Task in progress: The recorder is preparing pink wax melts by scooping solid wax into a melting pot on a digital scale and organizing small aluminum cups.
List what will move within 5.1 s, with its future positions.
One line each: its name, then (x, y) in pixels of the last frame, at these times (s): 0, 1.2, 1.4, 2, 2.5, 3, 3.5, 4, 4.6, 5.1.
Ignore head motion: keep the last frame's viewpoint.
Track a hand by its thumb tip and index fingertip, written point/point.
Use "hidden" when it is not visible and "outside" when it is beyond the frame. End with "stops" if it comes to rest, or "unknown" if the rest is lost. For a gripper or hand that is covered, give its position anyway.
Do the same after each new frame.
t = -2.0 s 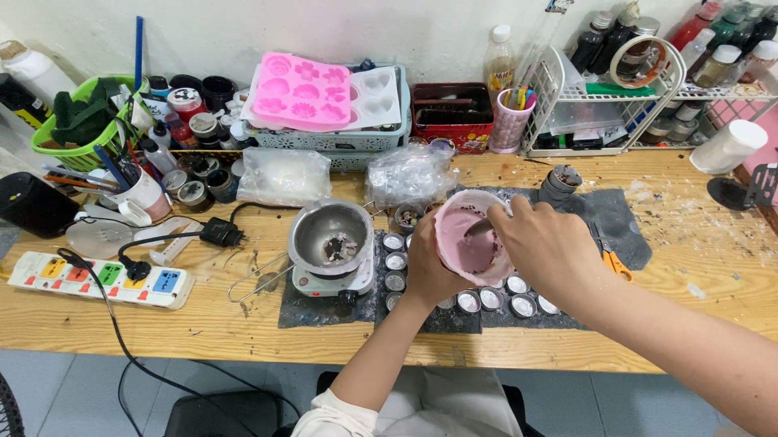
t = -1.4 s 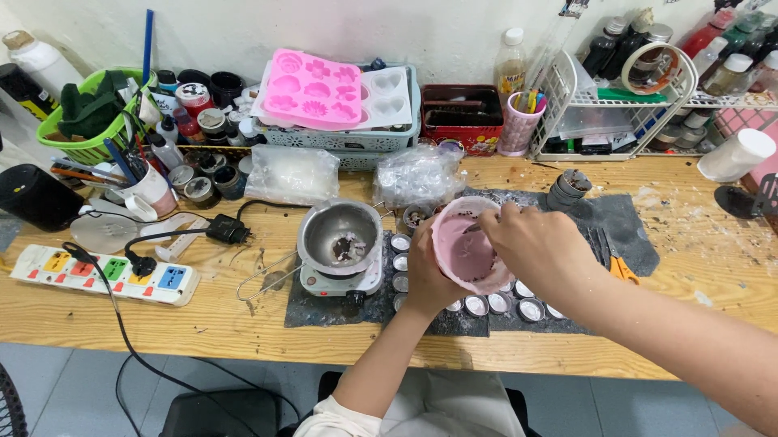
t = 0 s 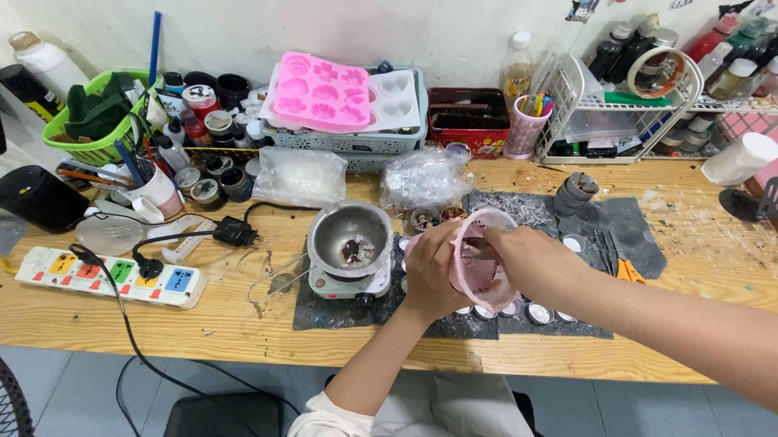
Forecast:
plastic cup of pink wax: (477, 260) (479, 267) (481, 267) (487, 265) (486, 268) (492, 246) (491, 254) (496, 258) (486, 263) (481, 257)
metal spoon: (479, 244) hidden hidden hidden hidden hidden (520, 246) (505, 245) hidden hidden
left hand: (496, 285)/(460, 231) (497, 285)/(466, 235) (496, 288)/(470, 233) (498, 294)/(478, 227) (495, 290)/(477, 229) (511, 277)/(480, 209) (518, 281)/(486, 234) (520, 281)/(490, 230) (516, 301)/(496, 235) (514, 288)/(482, 227)
right hand: (499, 264)/(488, 242) (510, 273)/(502, 253) (519, 282)/(502, 252) (487, 288)/(493, 251) (501, 266)/(482, 250) (545, 250)/(534, 229) (555, 264)/(551, 247) (533, 270)/(527, 265) (524, 283)/(523, 273) (537, 269)/(522, 246)

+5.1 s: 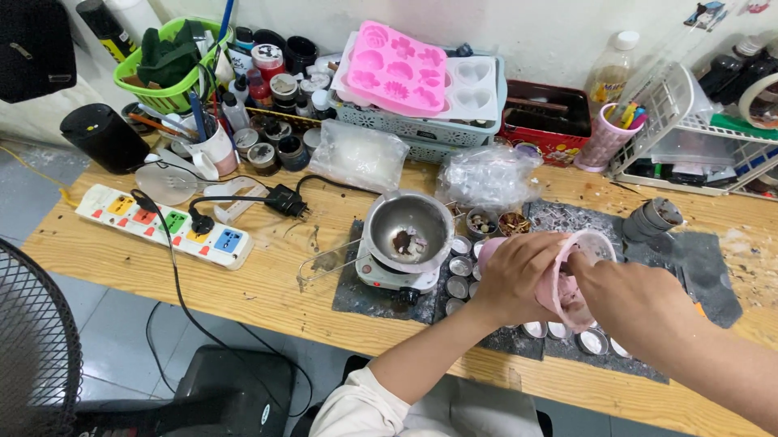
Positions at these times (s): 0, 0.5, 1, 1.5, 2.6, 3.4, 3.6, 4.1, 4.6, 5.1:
plastic cup of pink wax: (553, 276) (554, 278) (568, 288) (570, 275) (572, 290) (566, 292) (566, 292) (564, 293) (563, 284) (565, 282)
left hand: (582, 316)/(565, 246) (582, 319)/(561, 246) (572, 324)/(567, 248) (581, 319)/(562, 244) (578, 329)/(570, 253) (559, 327)/(560, 245) (556, 330)/(566, 249) (547, 338)/(571, 247) (543, 332)/(563, 247) (555, 339)/(561, 243)
right hand: (611, 299)/(597, 271) (614, 302)/(580, 258) (610, 297)/(578, 258) (585, 308)/(582, 262) (595, 298)/(567, 254) (584, 293)/(554, 260) (577, 299)/(555, 263) (574, 290)/(548, 264) (576, 284)/(538, 257) (579, 285)/(562, 260)

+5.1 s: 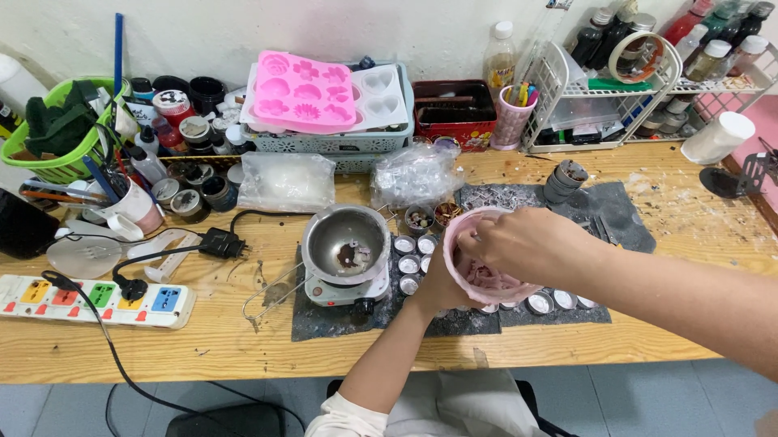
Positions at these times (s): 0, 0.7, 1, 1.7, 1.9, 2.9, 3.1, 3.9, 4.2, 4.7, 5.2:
plastic cup of pink wax: (490, 256) (493, 254) (489, 250) (499, 277) (498, 274) (493, 263) (496, 269) (487, 262) (486, 257) (488, 259) (476, 249)
metal spoon: (475, 234) (482, 232) (495, 232) (477, 221) (478, 221) (499, 245) (465, 263) (504, 259) (504, 241) (467, 263) (464, 211)
left hand: (494, 310)/(479, 222) (511, 299)/(475, 216) (507, 290)/(462, 218) (482, 323)/(481, 234) (481, 321)/(481, 236) (485, 307)/(475, 222) (481, 311)/(481, 234) (486, 302)/(476, 227) (483, 292)/(468, 225) (481, 303)/(466, 220) (482, 291)/(459, 212)
right hand: (496, 256)/(477, 238) (523, 245)/(517, 228) (538, 242)/(528, 222) (479, 248)/(459, 230) (478, 246)/(460, 229) (504, 250)/(472, 229) (482, 264)/(444, 244) (520, 249)/(478, 236) (518, 247)/(486, 214) (484, 257)/(458, 233) (477, 214)/(461, 193)

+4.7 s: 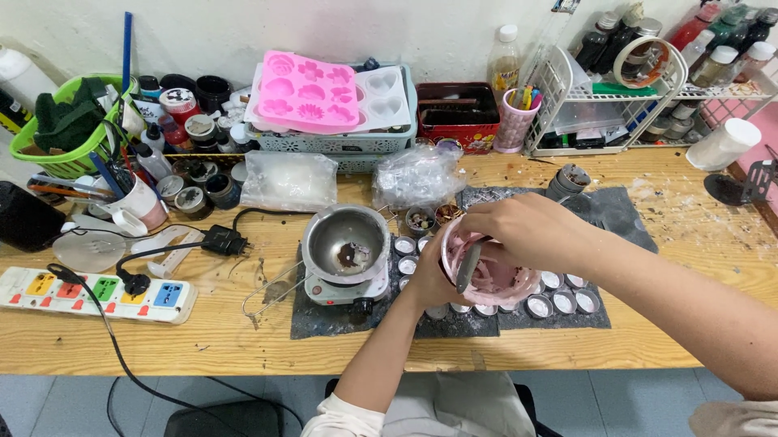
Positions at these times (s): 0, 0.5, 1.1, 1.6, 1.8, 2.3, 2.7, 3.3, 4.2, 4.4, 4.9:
plastic cup of pink wax: (490, 260) (479, 249) (471, 248) (481, 243) (474, 238) (477, 243) (467, 245) (461, 264) (417, 265) (413, 287) (355, 291)
metal spoon: (469, 262) (467, 211) (342, 224) (526, 223) (542, 234) (525, 267) (493, 224) (389, 238) (497, 372) (506, 334) (398, 212)
left hand: (482, 303)/(469, 221) (483, 291)/(462, 213) (482, 282)/(459, 220) (495, 280)/(450, 216) (489, 276)/(448, 209) (484, 278)/(453, 211) (478, 277)/(444, 212) (479, 265)/(455, 226) (452, 305)/(385, 226) (439, 334)/(378, 247) (380, 315)/(291, 265)
right hand: (486, 256)/(460, 233) (479, 214)/(463, 193) (361, 226)/(355, 209) (533, 238)/(527, 214) (540, 259)/(522, 219) (541, 262)/(506, 247) (506, 232)/(484, 218) (407, 236)/(388, 220) (501, 376)/(486, 364) (505, 340)/(491, 327) (381, 233)/(375, 219)

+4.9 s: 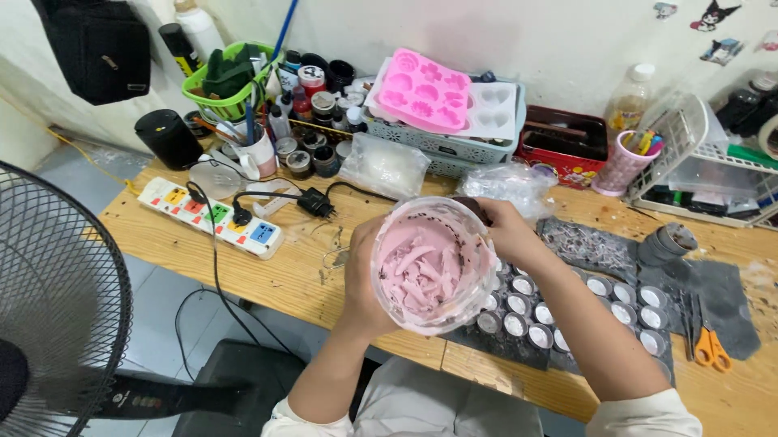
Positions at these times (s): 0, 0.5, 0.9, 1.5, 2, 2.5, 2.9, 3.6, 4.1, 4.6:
plastic cup of pink wax: (430, 265) (373, 191) (395, 187) (404, 194) (406, 192) (400, 196) (403, 187) (396, 173) (493, 163) (598, 246)
metal spoon: (479, 214) (481, 200) (464, 216) (450, 193) (458, 177) (448, 187) (444, 203) (446, 203) (543, 171) (615, 247)
left hand: (444, 295)/(386, 224) (400, 235)/(419, 173) (421, 211)/(450, 195) (414, 225)/(427, 173) (420, 226)/(411, 161) (416, 238)/(439, 173) (418, 223)/(445, 178) (416, 193)/(436, 178) (508, 210)/(486, 117) (619, 298)/(598, 213)
right hand: (457, 229)/(454, 214) (484, 214)/(469, 186) (463, 227)/(456, 202) (460, 205)/(454, 180) (480, 186)/(478, 172) (473, 206)/(461, 173) (457, 226)/(449, 199) (463, 225)/(455, 206) (553, 191)/(541, 169) (666, 271)/(665, 256)

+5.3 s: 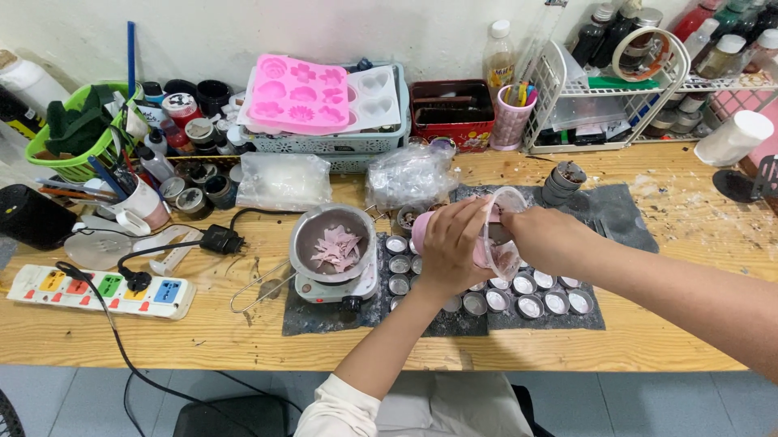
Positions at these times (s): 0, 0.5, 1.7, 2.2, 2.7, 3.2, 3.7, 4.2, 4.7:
plastic cup of pink wax: (477, 234) (479, 236) (481, 245) (487, 244) (489, 236) (495, 240) (486, 220) (272, 208) (242, 216)
metal spoon: (496, 217) (509, 234) (551, 273) (553, 277) (570, 254) (566, 259) (577, 235) (416, 204) (356, 212)
left hand: (515, 263)/(486, 212) (511, 263)/(496, 220) (510, 272)/(496, 238) (510, 277)/(496, 230) (517, 274)/(502, 209) (504, 286)/(494, 210) (505, 267)/(477, 182) (329, 233)/(292, 152) (294, 245)/(259, 171)
right hand: (529, 235)/(514, 230) (513, 242)/(518, 244) (496, 254)/(501, 255) (494, 256)/(498, 262) (503, 250)/(519, 267) (502, 257)/(520, 273) (517, 230)/(538, 247) (376, 204)/(391, 223) (364, 221)/(372, 206)

